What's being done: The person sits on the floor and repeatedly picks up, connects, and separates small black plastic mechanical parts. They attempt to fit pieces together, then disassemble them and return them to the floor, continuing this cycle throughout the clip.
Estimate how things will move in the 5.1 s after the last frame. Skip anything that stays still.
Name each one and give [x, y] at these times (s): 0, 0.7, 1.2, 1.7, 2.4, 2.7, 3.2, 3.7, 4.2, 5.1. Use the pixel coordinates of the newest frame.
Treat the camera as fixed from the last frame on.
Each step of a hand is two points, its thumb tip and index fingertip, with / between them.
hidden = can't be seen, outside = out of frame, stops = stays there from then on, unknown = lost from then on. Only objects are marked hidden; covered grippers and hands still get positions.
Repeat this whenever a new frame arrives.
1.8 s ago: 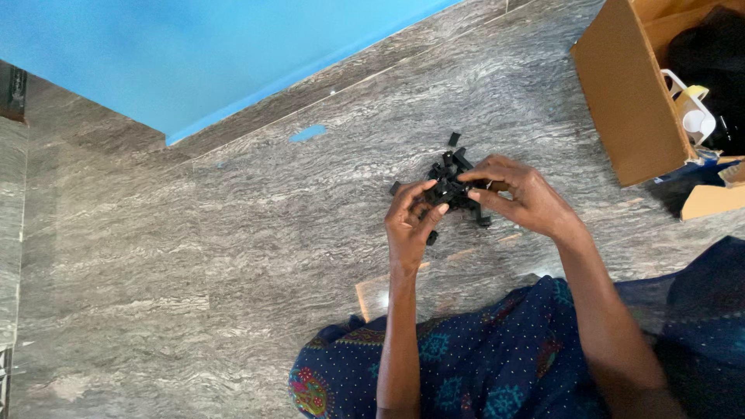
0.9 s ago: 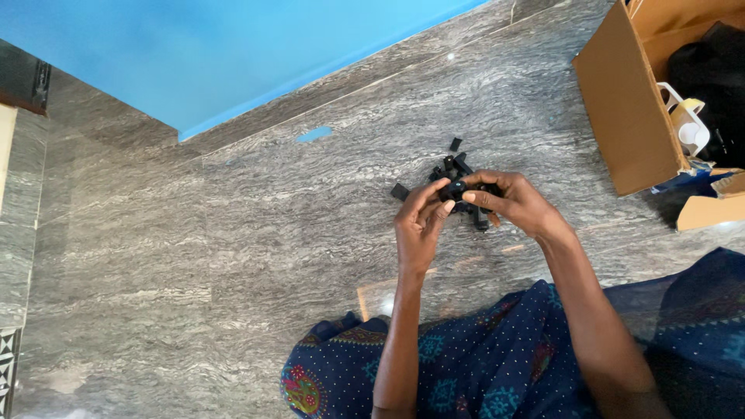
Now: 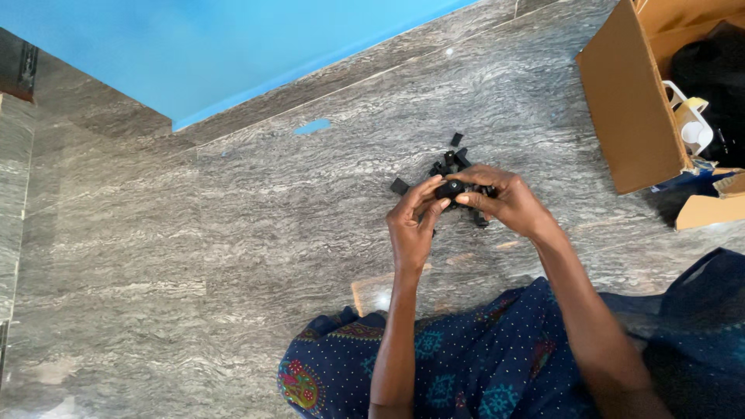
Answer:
small black swivel connector: [443, 191] [437, 188] [443, 192] [439, 195] [418, 195] [409, 210] [430, 202] [417, 191] [440, 186] [436, 174]
black cylindrical cap: [456, 187] [461, 193] [473, 190] [452, 193] [437, 204] [443, 235] [443, 232] stops
black phone clamp: hidden hidden hidden hidden [423, 201] [423, 201] [450, 194] [471, 172] stops
left hand: [443, 201]/[437, 178] [438, 199]/[429, 180] [441, 205]/[435, 185] [441, 206]/[432, 187] [429, 199]/[421, 180] [424, 223]/[411, 212] [435, 203]/[429, 194] [426, 191]/[419, 173] [442, 198]/[437, 177] [432, 186]/[422, 163]
right hand: [460, 200]/[451, 180] [463, 184]/[454, 173] [475, 182]/[453, 164] [453, 207]/[446, 185] [438, 209]/[442, 193] [445, 237]/[444, 224] [445, 195]/[433, 216] [462, 182]/[449, 162] [461, 182]/[443, 164] [462, 170]/[446, 168]

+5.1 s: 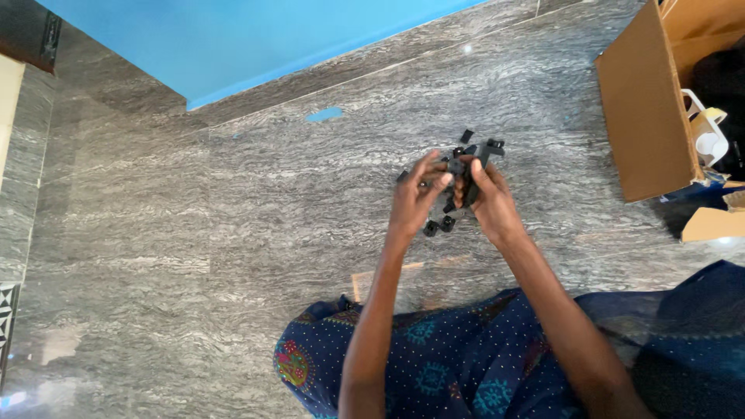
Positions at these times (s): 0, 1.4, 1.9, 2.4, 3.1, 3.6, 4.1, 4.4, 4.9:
small black swivel connector: [449, 168] [423, 243] [454, 168] [455, 176] [456, 191] [456, 201] [452, 201] [446, 199] [448, 195]
black phone clamp: [481, 165] [485, 211] stops
round black threaded knob: hidden hidden [467, 173] [472, 176] [472, 188] [469, 201] [465, 201] [458, 196] [464, 191]
left hand: [445, 178]/[437, 155] [423, 236]/[419, 239] [455, 173]/[451, 155] [451, 185]/[444, 171] [458, 201]/[456, 181] [456, 206]/[454, 188] [449, 202]/[453, 197] [442, 196]/[448, 193] [448, 206]/[447, 184]
right hand: [477, 165]/[461, 162] [475, 179]/[466, 167] [463, 187]/[466, 155] [465, 195]/[467, 159] [471, 202]/[468, 176] [469, 216]/[463, 191] [464, 210]/[460, 190] [465, 210]/[457, 181] [473, 197]/[460, 178]

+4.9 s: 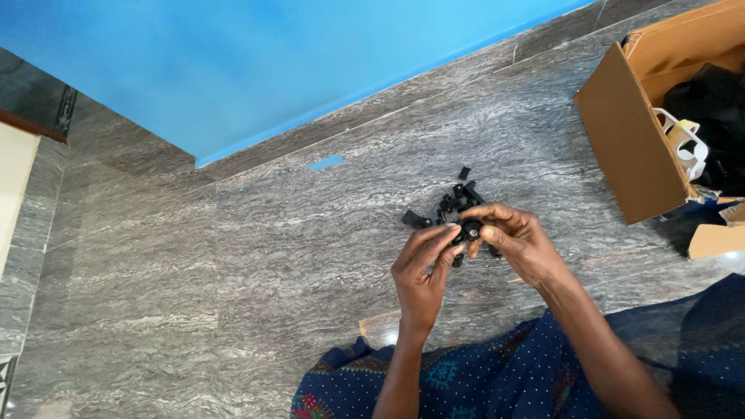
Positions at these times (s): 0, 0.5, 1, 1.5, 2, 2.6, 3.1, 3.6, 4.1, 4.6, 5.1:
small black swivel connector: [458, 236] [454, 237] [456, 243] [446, 227] [445, 232] [442, 238] hidden hidden hidden hidden hidden
round black threaded knob: [471, 229] [469, 233] [471, 241] [459, 222] [458, 233] [488, 199] [494, 207] [486, 229] [483, 228] [514, 200] [506, 208]
small black screw adapter: hidden hidden hidden hidden hidden hidden [449, 228] [442, 233] [452, 231] [438, 242] [438, 248]
left hand: [458, 247]/[456, 226] [466, 251]/[458, 225] [467, 251]/[460, 232] [455, 232]/[451, 217] [455, 235]/[449, 228] [451, 246]/[444, 238] [450, 235]/[448, 217] [442, 248]/[440, 214] [452, 248]/[443, 212] [443, 250]/[440, 237] [438, 222]/[436, 215]
right hand: [481, 235]/[466, 217] [476, 248]/[465, 221] [473, 257]/[461, 225] [459, 239]/[455, 207] [464, 251]/[456, 221] [491, 206]/[488, 191] [501, 216]/[491, 200] [494, 242]/[487, 219] [492, 242]/[486, 217] [516, 215]/[519, 189] [511, 220]/[506, 193]

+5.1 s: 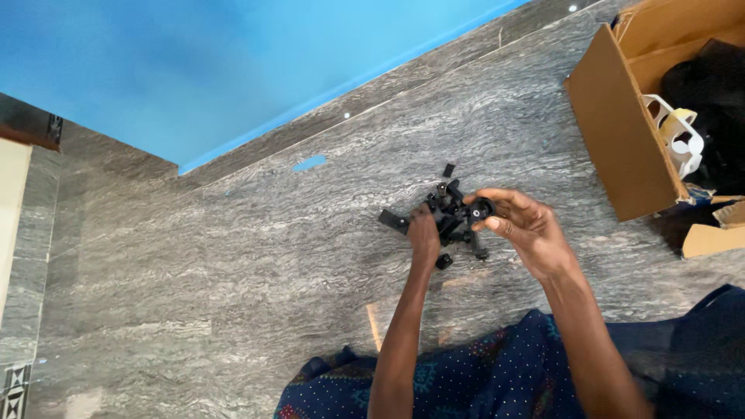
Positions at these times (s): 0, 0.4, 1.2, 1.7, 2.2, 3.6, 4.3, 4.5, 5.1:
round black threaded knob: [481, 211] [480, 203] [468, 227] [466, 227] [502, 204] [474, 212] [487, 205] [486, 202] [476, 211]
black angled bracket: [430, 209] [427, 215] [408, 244] [417, 235] [421, 230] hidden [399, 257] stops
black ball-head mount: hidden hidden hidden hidden hidden [434, 212] [446, 193] [432, 198] [429, 214]
left hand: [426, 217]/[424, 210] [429, 221]/[418, 197] [416, 257]/[408, 221] [426, 244]/[413, 219] [428, 237]/[426, 223] [426, 221]/[420, 199] [446, 194]/[439, 176] [434, 199]/[430, 184] [428, 226]/[427, 206]
right hand: [487, 222]/[481, 195] [483, 216]/[477, 190] [479, 243]/[471, 216] [469, 239]/[462, 213] [504, 209]/[502, 188] [476, 212]/[469, 196] [485, 205]/[483, 190] [486, 204]/[482, 188] [474, 216]/[471, 197]

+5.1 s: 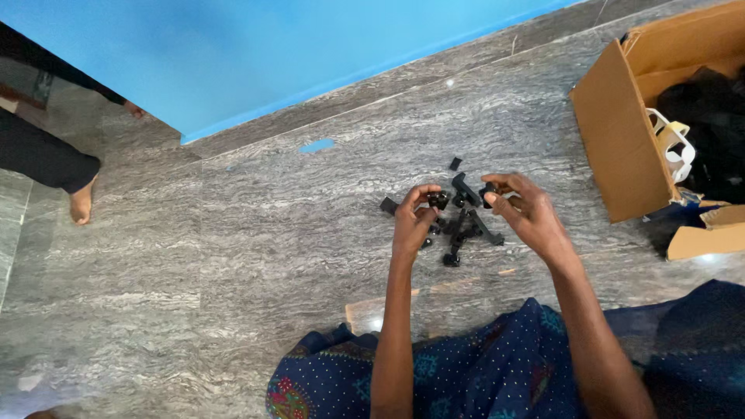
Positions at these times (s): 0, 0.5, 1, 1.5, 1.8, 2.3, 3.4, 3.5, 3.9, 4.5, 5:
black phone clamp: [485, 229] [485, 229] [485, 229] [485, 229] [485, 229] [481, 215] [464, 208] [463, 204] [479, 226] [487, 231] [487, 231]
round black threaded knob: [489, 194] [488, 191] [491, 189] [492, 223] [492, 223] [496, 221] [501, 213] [500, 207] [492, 225] [484, 196] [481, 206]
black ball-head mount: [438, 199] [448, 206] [441, 214] [447, 216] [451, 217] [459, 220] [449, 238] [447, 233] [451, 216] [445, 213] [444, 226]
left hand: [435, 210]/[437, 191] [451, 210]/[444, 197] [438, 212]/[434, 207] [403, 219]/[396, 209] [449, 213]/[449, 208] [474, 235]/[468, 218] [452, 247]/[455, 225] [454, 243]/[455, 220] [455, 227]/[457, 206] [451, 224]/[451, 201] [456, 232]/[454, 216]
right hand: [487, 198]/[484, 181] [486, 194]/[484, 177] [490, 191]/[489, 175] [483, 224]/[485, 217] [481, 232]/[491, 219] [489, 228]/[493, 217] [486, 221]/[485, 206] [486, 218]/[485, 203] [483, 231]/[487, 221] [487, 204]/[478, 185] [483, 220]/[483, 199]

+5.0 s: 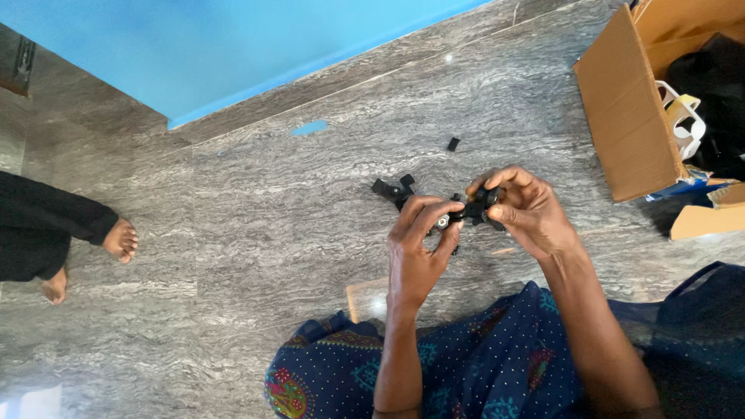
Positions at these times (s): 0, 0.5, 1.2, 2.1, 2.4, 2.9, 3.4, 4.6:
round black threaded knob: [489, 196] [482, 201] [473, 205] [468, 207] [464, 209] [465, 210] [460, 207] [469, 201]
black ball-head mount: [449, 218] [449, 220] [448, 217] [440, 210] [436, 211] [439, 214] [445, 211] [443, 193]
left hand: [462, 223]/[461, 207] [461, 226]/[459, 208] [456, 224]/[450, 200] [452, 221]/[446, 200] [448, 221]/[444, 199] [456, 223]/[450, 202] [450, 217]/[452, 190] [446, 208]/[441, 178]
right hand: [491, 211]/[491, 188] [490, 209]/[486, 190] [474, 213]/[469, 197] [473, 222]/[461, 198] [465, 227]/[455, 200] [466, 223]/[460, 202] [464, 221]/[461, 197] [475, 217]/[468, 185]

